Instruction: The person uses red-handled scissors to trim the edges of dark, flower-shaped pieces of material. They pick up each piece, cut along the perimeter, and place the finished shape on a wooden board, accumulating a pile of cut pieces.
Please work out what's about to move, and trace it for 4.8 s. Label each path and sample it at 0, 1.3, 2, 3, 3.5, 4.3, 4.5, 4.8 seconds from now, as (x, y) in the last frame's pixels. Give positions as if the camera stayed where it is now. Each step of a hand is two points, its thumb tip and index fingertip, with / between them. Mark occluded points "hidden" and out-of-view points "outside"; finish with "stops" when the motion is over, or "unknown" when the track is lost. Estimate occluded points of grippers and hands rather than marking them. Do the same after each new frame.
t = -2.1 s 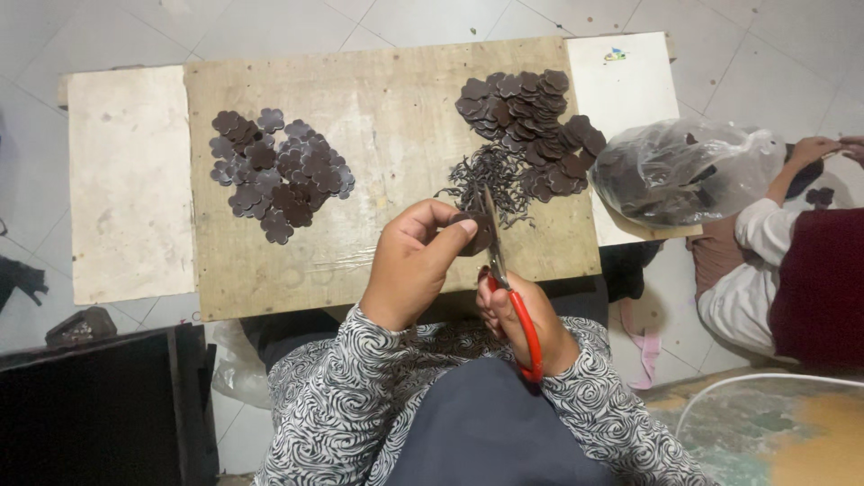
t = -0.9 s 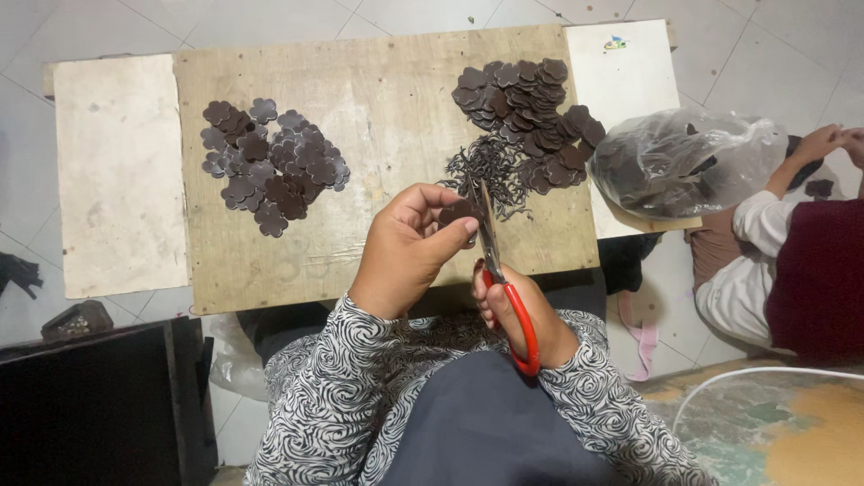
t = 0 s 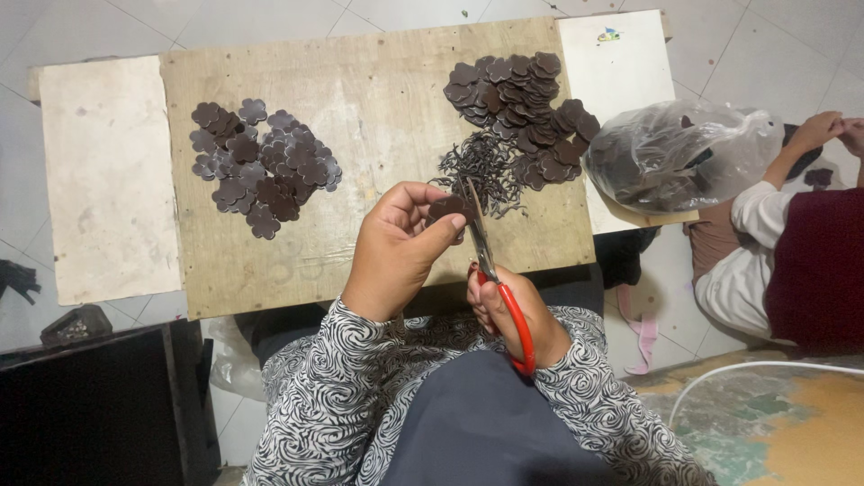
left hand: (456, 219)/(448, 203) (468, 220)/(467, 234) (455, 216)/(458, 225) (451, 223)/(453, 230) (451, 219)/(453, 226) (455, 218)/(458, 224) unknown

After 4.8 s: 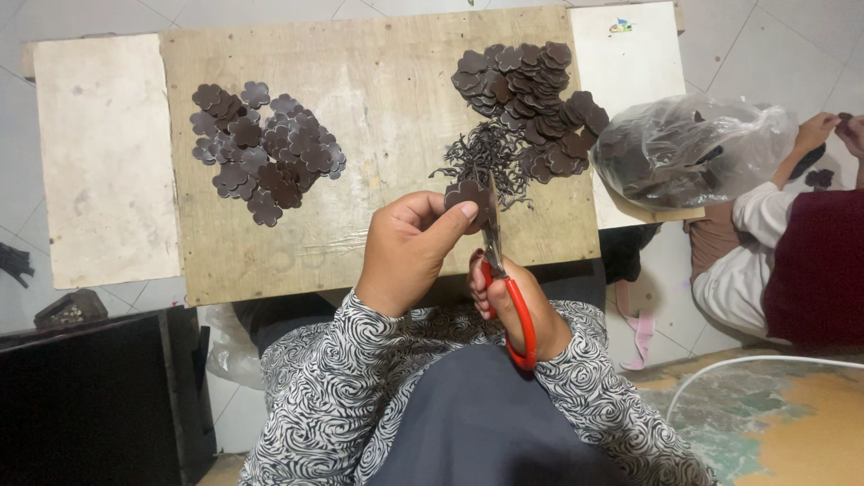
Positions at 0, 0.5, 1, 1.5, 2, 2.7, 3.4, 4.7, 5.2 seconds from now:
red-handled scissors: (497, 270) (496, 273) (491, 273) (488, 272) (489, 271) (487, 274) (487, 269) (487, 274) (472, 275)
dark brown flower-shaped piece: (467, 204) (463, 204) (461, 204) (459, 204) (459, 206) (460, 209) (462, 209) (464, 219) (442, 226)
left hand: (466, 210)/(470, 215) (462, 212)/(462, 217) (457, 206)/(460, 213) (459, 212)/(454, 219) (461, 212)/(462, 220) (461, 216)/(461, 221) (459, 212)/(454, 206) (460, 223)/(456, 214) (443, 226)/(444, 223)
right hand: (498, 284)/(479, 290) (495, 284)/(482, 295) (491, 286)/(480, 299) (483, 287)/(472, 293) (488, 284)/(472, 294) (487, 289)/(470, 294) (495, 285)/(464, 298) (497, 293)/(459, 290) (470, 299)/(448, 294)

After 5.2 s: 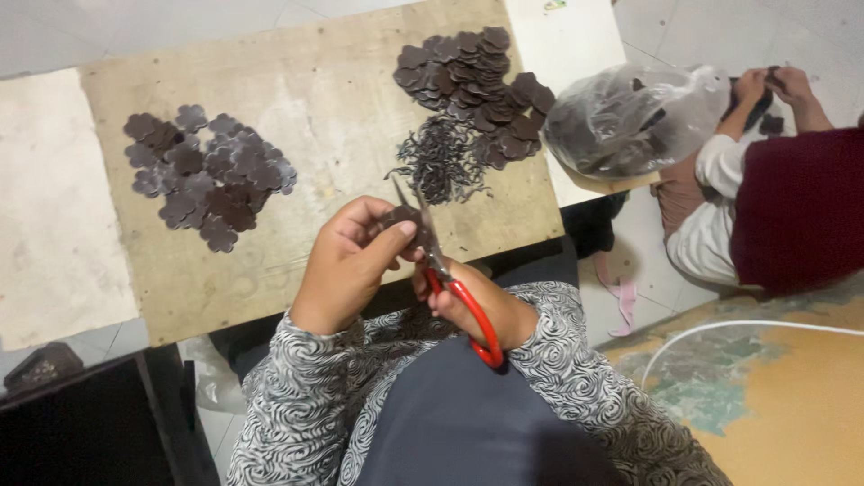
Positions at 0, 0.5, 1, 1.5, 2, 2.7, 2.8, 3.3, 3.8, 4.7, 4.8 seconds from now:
red-handled scissors: (440, 273) (435, 273) (433, 274) (451, 276) (457, 277) (458, 278) (460, 280) (461, 279) (460, 275) (428, 272) (427, 271)
dark brown flower-shaped piece: (404, 228) (397, 229) (395, 228) (415, 226) (418, 227) (420, 231) (426, 235) (428, 236) (428, 233) (386, 234) (387, 233)
left hand: (405, 228)/(406, 225) (400, 225)/(399, 225) (398, 226)/(398, 227) (414, 228)/(418, 225) (418, 230)/(418, 224) (423, 231)/(424, 230) (427, 239)/(429, 240) (429, 240)/(430, 243) (428, 240)/(428, 239) (392, 235)/(390, 230) (392, 235)/(391, 232)
right hand: (439, 298)/(421, 294) (435, 301)/(419, 294) (430, 302)/(411, 288) (459, 301)/(422, 294) (460, 309)/(424, 277) (466, 307)/(434, 293) (473, 308)/(434, 296) (473, 304)/(430, 293) (463, 289)/(438, 290) (425, 295)/(416, 294) (423, 297)/(416, 297)

